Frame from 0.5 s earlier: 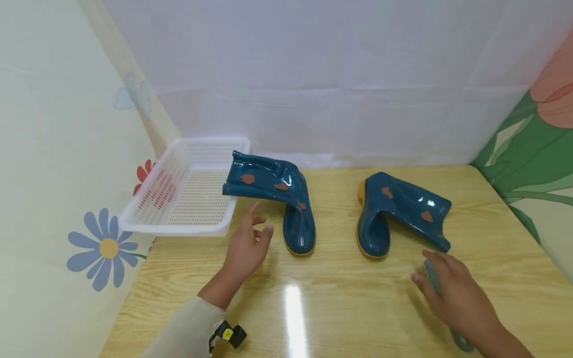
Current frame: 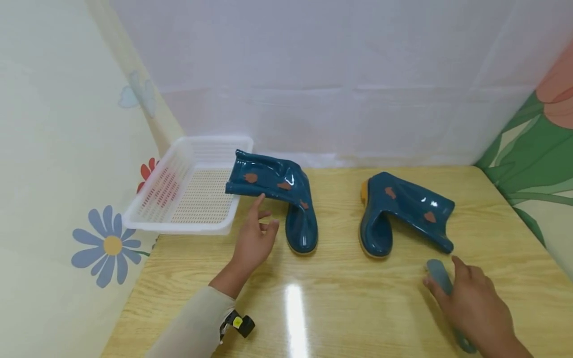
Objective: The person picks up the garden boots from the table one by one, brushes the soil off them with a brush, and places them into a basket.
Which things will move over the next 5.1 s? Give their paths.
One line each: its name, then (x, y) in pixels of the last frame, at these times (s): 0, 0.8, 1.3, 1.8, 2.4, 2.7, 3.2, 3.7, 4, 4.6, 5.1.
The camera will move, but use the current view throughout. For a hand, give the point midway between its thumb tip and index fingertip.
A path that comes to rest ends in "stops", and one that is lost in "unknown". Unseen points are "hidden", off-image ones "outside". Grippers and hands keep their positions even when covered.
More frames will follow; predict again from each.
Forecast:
teal rubber boot with mud spots: (289, 190) (289, 190) (289, 190) (289, 190) (289, 190) (289, 190) (286, 190) (299, 189) (310, 199) (313, 207) (313, 208)
blue-grey cleaning brush: (449, 301) (448, 299) (444, 294) (443, 292) (442, 292) (443, 292) (441, 291) (442, 290) (439, 284) (420, 266) (362, 264)
left hand: (261, 206) (264, 202) (265, 197) (269, 190) (268, 186) (267, 187) (267, 186) (281, 189) (287, 199) (292, 213) (294, 215)
right hand: (430, 270) (431, 290) (430, 295) (431, 297) (430, 296) (430, 296) (430, 293) (430, 289) (428, 283) (407, 265) (354, 263)

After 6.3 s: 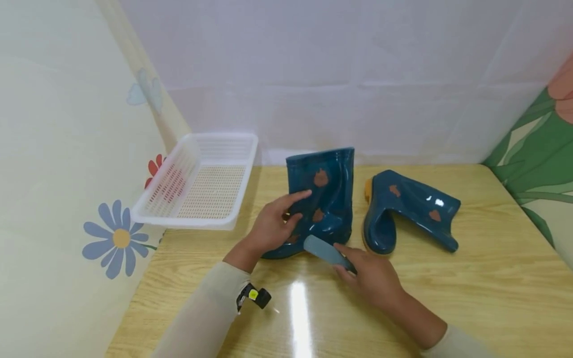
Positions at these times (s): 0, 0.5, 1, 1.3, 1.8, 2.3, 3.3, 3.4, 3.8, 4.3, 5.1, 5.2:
blue-grey cleaning brush: (333, 257) (322, 251) (322, 249) (318, 258) (319, 256) (316, 255) (316, 252) (314, 252) (315, 258) (313, 262) (315, 256) (312, 256)
right hand: (326, 257) (314, 252) (315, 252) (312, 257) (312, 256) (310, 255) (310, 254) (308, 255) stops

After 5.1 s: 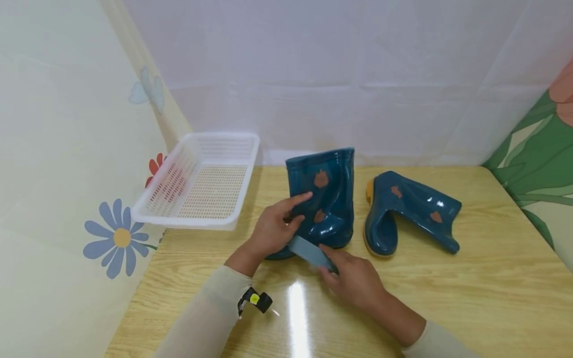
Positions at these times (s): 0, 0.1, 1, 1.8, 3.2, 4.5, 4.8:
blue-grey cleaning brush: (316, 257) (313, 257) (311, 267) (346, 265) (341, 233) stops
right hand: (310, 258) (307, 258) (306, 268) (340, 265) (334, 237) stops

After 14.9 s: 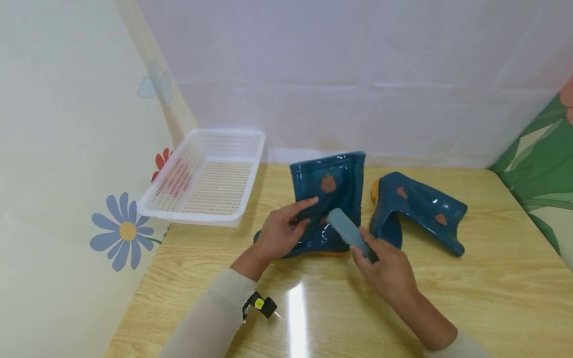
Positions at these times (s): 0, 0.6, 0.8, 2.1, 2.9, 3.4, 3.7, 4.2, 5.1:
blue-grey cleaning brush: (353, 235) (350, 242) (351, 236) (345, 239) (347, 237) (353, 247) (351, 240) (345, 242) (345, 251)
right hand: (346, 239) (345, 245) (345, 241) (339, 242) (342, 241) (347, 250) (345, 244) (340, 247) (340, 253)

